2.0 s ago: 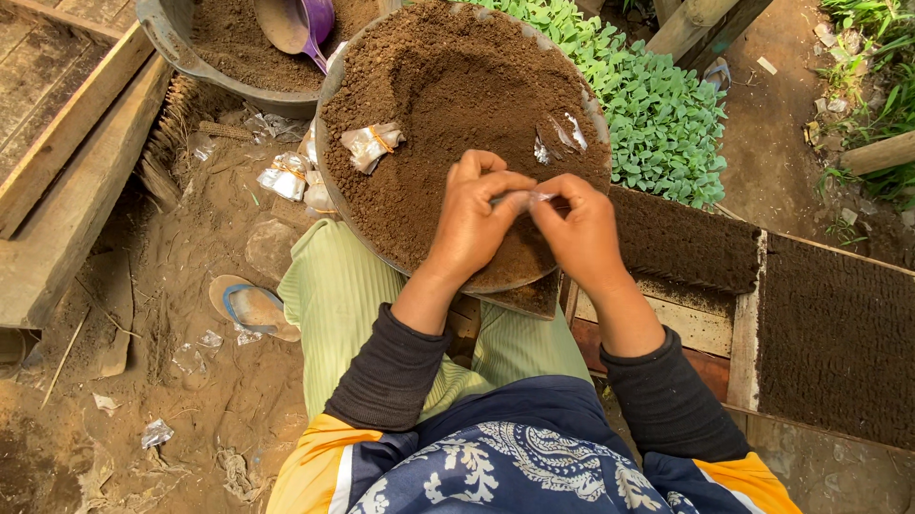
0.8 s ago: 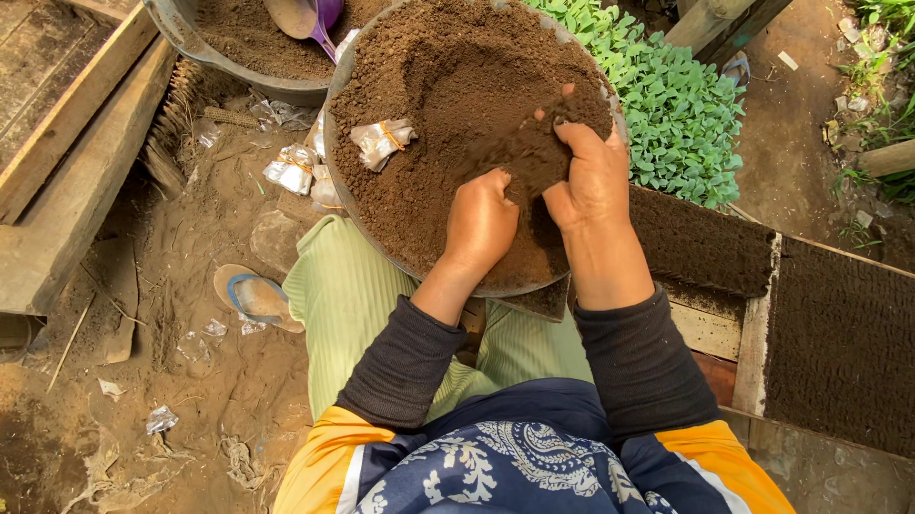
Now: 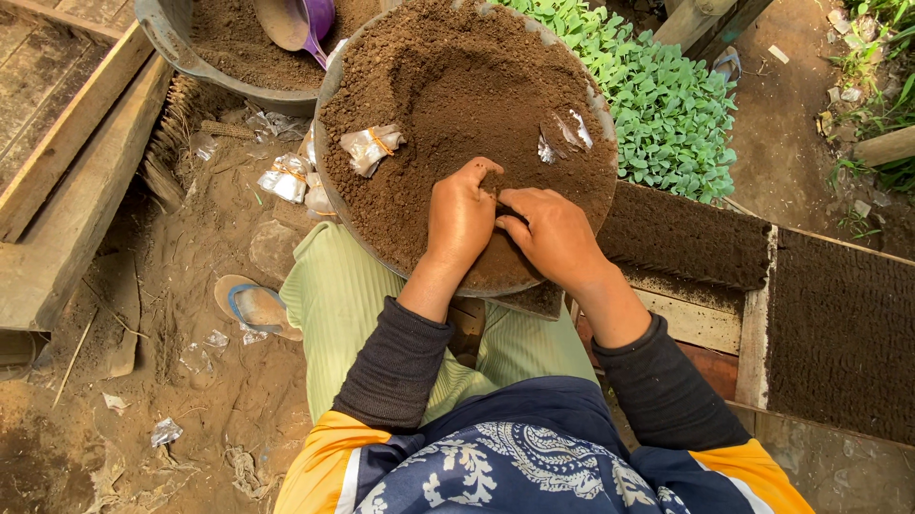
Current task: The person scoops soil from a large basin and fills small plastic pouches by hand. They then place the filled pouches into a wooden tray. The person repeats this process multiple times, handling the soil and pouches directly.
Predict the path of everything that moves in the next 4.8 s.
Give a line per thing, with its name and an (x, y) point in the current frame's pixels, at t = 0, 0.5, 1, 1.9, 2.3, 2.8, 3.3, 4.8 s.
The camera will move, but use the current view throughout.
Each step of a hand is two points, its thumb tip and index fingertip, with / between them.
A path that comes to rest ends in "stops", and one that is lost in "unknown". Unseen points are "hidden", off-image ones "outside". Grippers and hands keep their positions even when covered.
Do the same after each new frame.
small clear plastic pouch: (495, 197) (449, 189) (458, 194) (443, 176) (453, 197) (456, 192) (587, 168) hidden
left hand: (484, 194)/(501, 172) (419, 139)/(448, 162) (408, 154)/(453, 171) (420, 149)/(441, 164) (419, 137)/(443, 160) (404, 158)/(454, 152) (460, 148)/(480, 166) (508, 169)/(502, 172)
right hand: (504, 215)/(497, 197) (490, 163)/(493, 134) (499, 103)/(503, 101) (502, 168)/(491, 153) (471, 201)/(467, 181) (478, 128)/(493, 112) (585, 171)/(607, 175) (644, 173)/(639, 168)

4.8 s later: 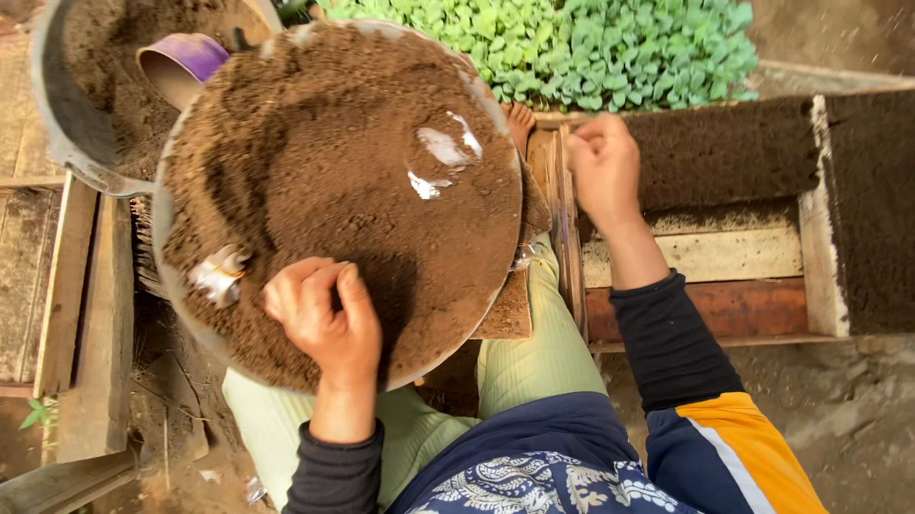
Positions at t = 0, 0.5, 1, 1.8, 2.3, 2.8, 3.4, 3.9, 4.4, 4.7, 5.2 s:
small clear plastic pouch: hidden (419, 162) (388, 274) (354, 277) (239, 301) (369, 249) (375, 271) (328, 282) (331, 282) (347, 268) (319, 280)
left hand: (349, 263)/(346, 267) (338, 275)/(335, 284) (385, 285)/(393, 286) (329, 279)/(329, 277) (194, 288)/(206, 272) (367, 273)/(369, 258) (365, 271)/(370, 246) (275, 248)/(317, 257) (268, 254)/(308, 256) (276, 254)/(327, 251) (254, 269)/(304, 257)
right hand: (574, 145)/(567, 141) (436, 185)/(450, 178) (407, 243)/(404, 235) (370, 268)/(368, 261) (338, 258)/(337, 238) (332, 201)/(340, 190) (397, 291)/(380, 284) (367, 298)/(366, 264) (298, 224)/(318, 191) (283, 215)/(299, 193) (309, 293)/(325, 270)

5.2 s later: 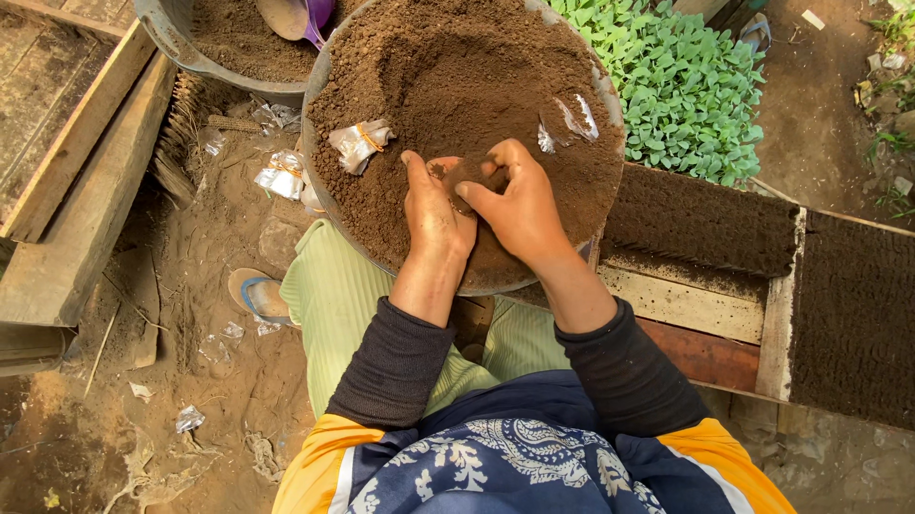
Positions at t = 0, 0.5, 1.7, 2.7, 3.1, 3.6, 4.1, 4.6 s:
small clear plastic pouch: (466, 181) (687, 212) hidden hidden hidden hidden hidden hidden
small clear plastic pouch: hidden hidden hidden hidden (566, 126) (562, 114) (557, 160) (545, 301)
left hand: (401, 157)/(448, 162) (467, 150)/(467, 162) (483, 153)/(477, 163) (506, 210)/(511, 203) (485, 201)/(492, 205) (503, 213)/(501, 217) (495, 202)/(497, 208) (505, 225)/(509, 230)
right hand: (466, 185)/(492, 168) (686, 208)/(705, 213) (660, 164)/(659, 157) (540, 183)/(538, 181) (519, 205)/(518, 205) (563, 135)/(567, 137) (579, 176)/(574, 172) (556, 299)/(553, 295)

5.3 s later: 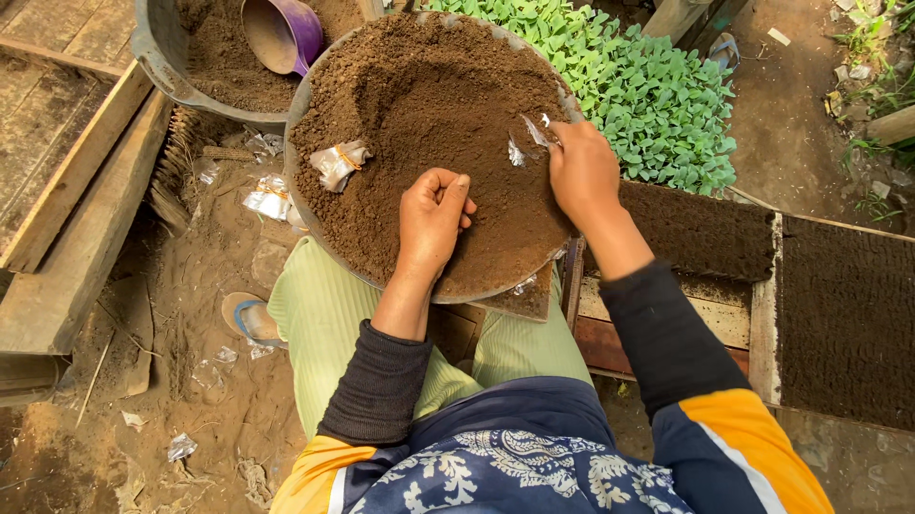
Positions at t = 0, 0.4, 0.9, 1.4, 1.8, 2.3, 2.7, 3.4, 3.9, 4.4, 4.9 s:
small clear plastic pouch: (550, 131) (537, 159) (499, 228) (471, 215) (454, 217) (370, 182) (434, 189) (472, 205) (433, 200) (443, 209) (453, 205)
left hand: (460, 178)/(467, 189) (460, 184)/(465, 187) (500, 217)/(499, 231) (461, 203)/(476, 213) (444, 199)/(452, 201) (345, 168)/(343, 151) (420, 189)/(429, 180) (468, 212)/(472, 185) (404, 162)/(434, 180) (388, 170)/(431, 188) (402, 174)/(436, 180)
right hand: (555, 150)/(549, 143) (547, 158)/(547, 166) (518, 211)/(512, 208) (491, 219)/(479, 207) (462, 222)/(454, 219) (416, 214)/(419, 188) (468, 118)/(466, 107) (507, 213)/(486, 207) (468, 222)/(476, 190) (468, 132)/(481, 116) (468, 185)/(489, 168)

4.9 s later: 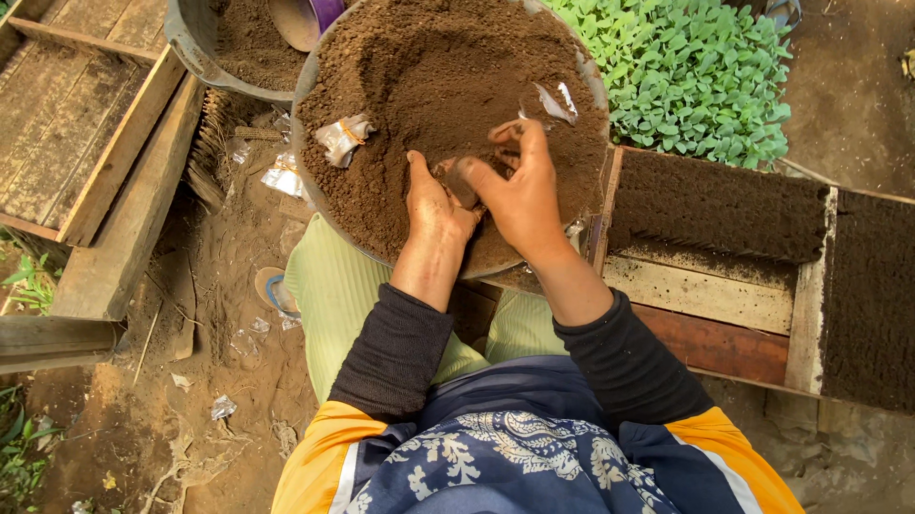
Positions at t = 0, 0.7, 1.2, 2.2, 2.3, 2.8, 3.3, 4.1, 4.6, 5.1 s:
small clear plastic pouch: (459, 181) (657, 239) (622, 233) hidden hidden hidden hidden hidden hidden hidden
small clear plastic pouch: hidden hidden (564, 92) (555, 113) (545, 150) (491, 206) (486, 220) (444, 176) (476, 185) (467, 194)
left hand: (409, 150)/(445, 155) (536, 229)/(513, 211) (536, 225)/(512, 207) (506, 233)/(500, 225) (495, 215)/(495, 207) (501, 201)/(495, 225) (494, 214)/(488, 186) (430, 170)/(440, 160) (475, 196)/(472, 167) (447, 177)/(464, 157)
right hand: (469, 159)/(492, 142) (657, 243)/(664, 241) (630, 236)/(627, 234) (553, 129)/(556, 132) (562, 150)/(558, 153) (509, 212)/(506, 199) (506, 215)/(498, 207) (475, 94)/(493, 95) (491, 145)/(494, 118) (481, 208)/(475, 193)

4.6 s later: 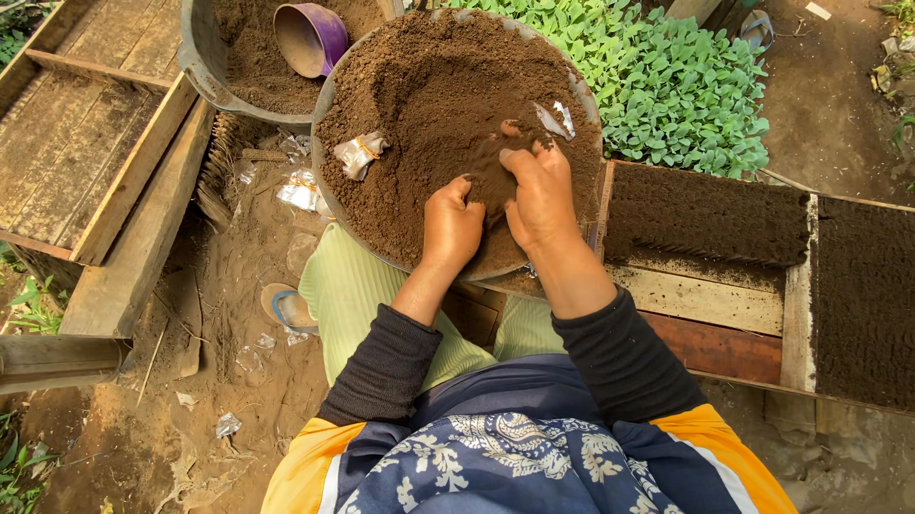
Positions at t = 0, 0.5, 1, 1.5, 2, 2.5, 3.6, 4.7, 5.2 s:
small clear plastic pouch: (483, 193) (476, 200) (434, 187) (467, 188) (489, 186) (680, 239) hidden hidden hidden
small clear plastic pouch: hidden hidden hidden hidden hidden (576, 108) (568, 105) (511, 198) (493, 195)
left hand: (483, 203)/(479, 177) (457, 186)/(472, 167) (407, 136)/(426, 160) (412, 168)/(456, 172) (435, 155)/(474, 166) (538, 223)/(514, 216) (536, 233)/(518, 216) (505, 188)/(504, 208) (493, 196)/(491, 191)
right hand: (498, 154)/(500, 131) (489, 213)/(483, 199) (453, 212)/(452, 188) (477, 110)/(493, 95) (507, 188)/(517, 170) (675, 238)/(681, 238) (566, 137)/(565, 135) (519, 192)/(510, 189) (508, 201)/(502, 192)

